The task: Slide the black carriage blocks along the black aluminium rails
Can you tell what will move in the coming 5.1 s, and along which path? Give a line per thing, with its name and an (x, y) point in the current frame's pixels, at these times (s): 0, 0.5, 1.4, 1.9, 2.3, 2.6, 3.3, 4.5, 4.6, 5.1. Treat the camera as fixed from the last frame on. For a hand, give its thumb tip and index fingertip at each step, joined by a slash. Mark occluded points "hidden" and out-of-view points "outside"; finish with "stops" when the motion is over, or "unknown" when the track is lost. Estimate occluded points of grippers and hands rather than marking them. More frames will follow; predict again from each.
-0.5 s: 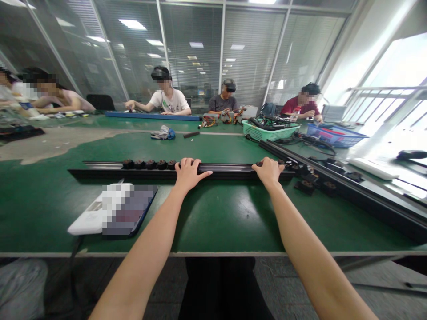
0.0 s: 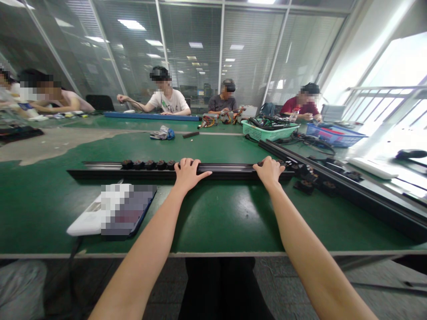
black carriage block: (263, 164) (265, 164) (267, 164) (269, 163) (271, 163) (274, 163) (277, 163) (282, 163) stops
right hand: (257, 165)/(262, 164) (259, 165)/(264, 164) (262, 165)/(267, 164) (265, 165)/(270, 164) (267, 165)/(272, 164) (269, 165)/(274, 164) (272, 166)/(276, 165) (274, 166)/(279, 165) (275, 166)/(280, 165) (277, 166)/(282, 166)

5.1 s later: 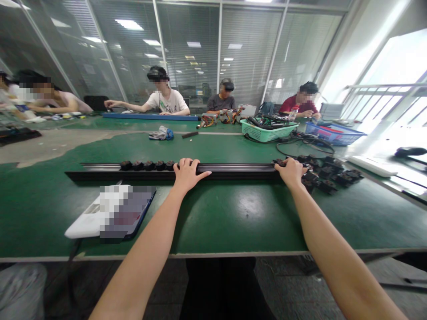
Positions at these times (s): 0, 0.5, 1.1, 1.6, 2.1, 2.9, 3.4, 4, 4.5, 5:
black carriage block: (284, 163) (285, 163) (289, 162) (290, 163) (294, 162) (297, 163) hidden hidden hidden hidden
left hand: (209, 172)/(200, 165) (209, 171)/(201, 164) (209, 171)/(200, 165) (209, 172)/(200, 165) (209, 172)/(200, 165) (209, 171)/(200, 165) (209, 172)/(200, 165) (209, 172)/(200, 163) (192, 155)/(194, 155) (185, 160)/(183, 162)
right hand: (277, 165)/(282, 165) (279, 165)/(283, 164) (283, 165)/(287, 164) (284, 165)/(288, 164) (287, 165)/(292, 164) (290, 163)/(295, 164) unknown

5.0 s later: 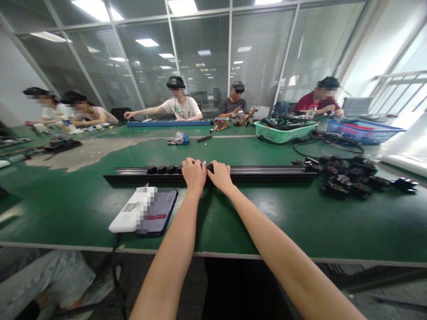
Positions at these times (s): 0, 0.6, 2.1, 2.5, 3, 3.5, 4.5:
black carriage block: (210, 167) (212, 167) (217, 168) (220, 167) (221, 168) (224, 167) (225, 167)
right hand: (207, 169)/(210, 166) (209, 169)/(211, 166) (214, 169)/(218, 168) (217, 169)/(221, 168) (218, 169)/(222, 167) (220, 169)/(224, 167) (220, 169)/(226, 166)

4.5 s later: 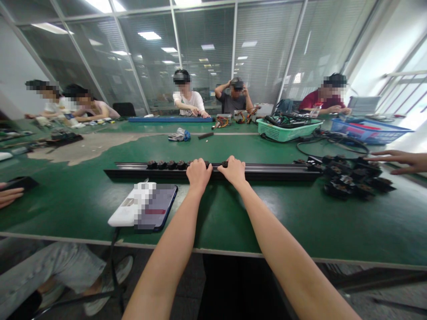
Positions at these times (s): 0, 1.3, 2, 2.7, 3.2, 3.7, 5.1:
black carriage block: (226, 164) (230, 164) (231, 164) (233, 163) (235, 164) (236, 163) (238, 164)
right hand: (221, 166)/(227, 163) (226, 167)/(231, 162) (227, 166)/(230, 164) (230, 165)/(232, 164) (231, 165)/(233, 164) (232, 165)/(235, 164) (234, 165)/(237, 164)

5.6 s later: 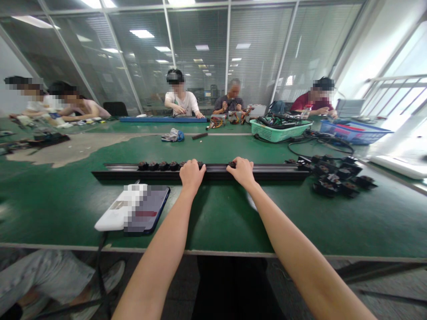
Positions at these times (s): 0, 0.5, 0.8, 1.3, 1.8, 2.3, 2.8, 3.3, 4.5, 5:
black carriage block: (233, 164) (233, 164) (234, 164) (235, 163) (237, 164) (238, 164) (240, 164) (240, 164) stops
right hand: (229, 166)/(232, 165) (230, 166)/(232, 164) (229, 167)/(232, 165) (231, 167)/(234, 165) (233, 166)/(235, 165) (234, 166)/(236, 165) (235, 166)/(237, 164) (235, 166)/(238, 165) (237, 166)/(241, 165) (238, 166)/(242, 165)

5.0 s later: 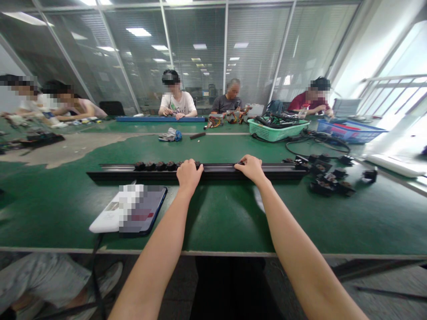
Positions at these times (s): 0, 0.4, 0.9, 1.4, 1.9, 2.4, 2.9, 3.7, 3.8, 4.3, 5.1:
black carriage block: (241, 164) (242, 164) (243, 163) (244, 164) (246, 163) (246, 163) (248, 163) (249, 164) stops
right hand: (236, 165)/(240, 164) (236, 165)/(241, 164) (237, 165)/(241, 164) (238, 164)/(243, 163) (239, 164)/(244, 163) (240, 164)/(245, 163) (242, 164)/(247, 163) (245, 166)/(247, 165) (245, 166)/(247, 166) (246, 165)/(247, 165) (248, 164)/(249, 164)

